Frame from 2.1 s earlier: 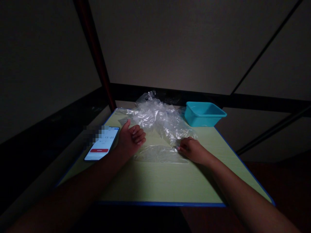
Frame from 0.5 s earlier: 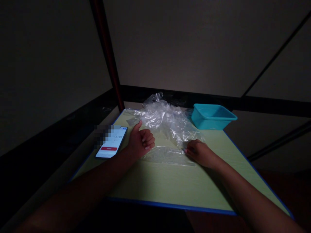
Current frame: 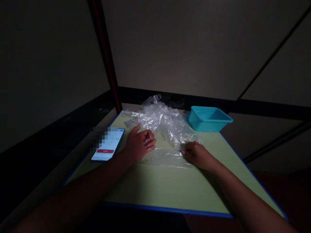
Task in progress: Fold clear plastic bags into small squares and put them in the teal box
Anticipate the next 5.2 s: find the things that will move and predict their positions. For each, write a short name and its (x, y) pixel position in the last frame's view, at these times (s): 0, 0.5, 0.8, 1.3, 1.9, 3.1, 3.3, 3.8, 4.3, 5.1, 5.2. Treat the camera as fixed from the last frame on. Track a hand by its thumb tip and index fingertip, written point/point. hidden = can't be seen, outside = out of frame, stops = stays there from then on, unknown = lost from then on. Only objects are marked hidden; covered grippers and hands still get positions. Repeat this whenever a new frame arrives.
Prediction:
left hand: (142, 125)/(147, 136) (141, 124)/(144, 136) (140, 123)/(142, 136) (139, 124)/(141, 138) (141, 123)/(146, 141) (143, 125)/(153, 136) stops

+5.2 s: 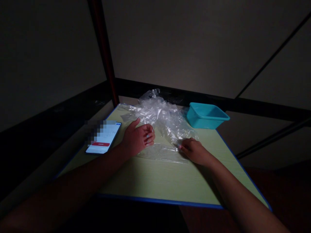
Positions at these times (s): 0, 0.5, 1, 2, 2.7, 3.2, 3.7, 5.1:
left hand: (141, 117)/(150, 130) (140, 118)/(144, 132) (142, 119)/(148, 131) (147, 123)/(158, 128) (144, 121)/(161, 122) (154, 140)/(161, 126) (155, 140)/(162, 127) (151, 139)/(161, 128)

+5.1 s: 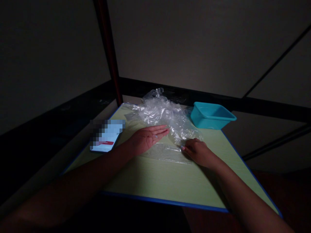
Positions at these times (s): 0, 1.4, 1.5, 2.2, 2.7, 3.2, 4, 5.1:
left hand: (155, 138)/(165, 127) (159, 131)/(164, 123) (160, 131)/(163, 125) (158, 134)/(155, 131) (159, 134)/(154, 131) (158, 136)/(158, 136) (161, 153)/(168, 143) (146, 118)/(144, 120)
right hand: (183, 147)/(187, 152) (183, 148)/(186, 152) (183, 148)/(186, 152) (183, 147)/(186, 152) (183, 148)/(186, 152) (183, 148)/(187, 152) (184, 150)/(187, 153) (184, 143)/(184, 145)

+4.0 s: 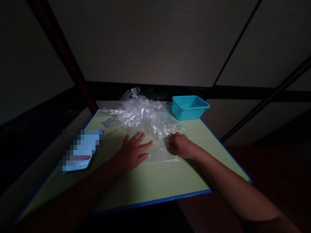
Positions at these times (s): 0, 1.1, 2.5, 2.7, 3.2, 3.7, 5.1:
left hand: (146, 154)/(152, 143) (123, 122)/(122, 125) (135, 140)/(126, 146) (134, 140)/(125, 145) (134, 139)/(125, 144) (134, 140)/(124, 145) (140, 156)/(150, 157)
right hand: (169, 146)/(172, 148) (166, 139)/(167, 140) (166, 139)/(167, 140) (166, 140)/(167, 141) (153, 175)/(142, 152) (156, 182)/(143, 160) (171, 150)/(175, 147)

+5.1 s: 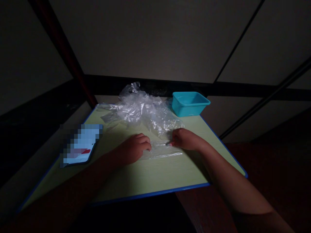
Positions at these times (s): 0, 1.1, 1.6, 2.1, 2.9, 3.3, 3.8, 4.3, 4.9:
clear plastic bag: (155, 151) (155, 148) (157, 146) (158, 150) (159, 151) (159, 151) (159, 149) (160, 145) (154, 150)
left hand: (139, 150)/(150, 152) (139, 151)/(149, 155) (142, 154)/(154, 156) (142, 153)/(155, 155) (142, 154)/(153, 157) (141, 154)/(152, 157) (140, 154)/(153, 157) (144, 157)/(157, 158) (150, 143)/(154, 145)
right hand: (170, 145)/(174, 142) (171, 144)/(175, 144) (173, 135)/(177, 136) (171, 143)/(174, 139) (171, 146)/(172, 141) (171, 144)/(174, 143) (172, 142)/(175, 143) (171, 133)/(171, 128) (170, 123)/(163, 127)

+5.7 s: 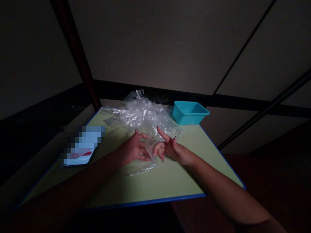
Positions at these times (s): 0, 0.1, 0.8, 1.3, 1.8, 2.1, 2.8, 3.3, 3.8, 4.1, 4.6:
clear plastic bag: (147, 157) (146, 157) (144, 156) (142, 160) (140, 160) (139, 161) (138, 163) (140, 163) (145, 163) (145, 160) (144, 163)
left hand: (140, 128)/(151, 138) (139, 128)/(151, 137) (136, 127)/(149, 137) (138, 127)/(150, 141) (142, 137)/(142, 145) (142, 152)/(137, 154) (139, 161)/(133, 164) (144, 142)/(139, 152) (142, 131)/(146, 151) (144, 131)/(150, 146) (143, 131)/(147, 149)
right hand: (172, 136)/(154, 129) (171, 138)/(153, 130) (156, 160)/(150, 138) (154, 181)/(150, 143) (164, 198)/(146, 174) (165, 199)/(146, 165) (164, 195)/(146, 171) (156, 171)/(147, 148) unknown

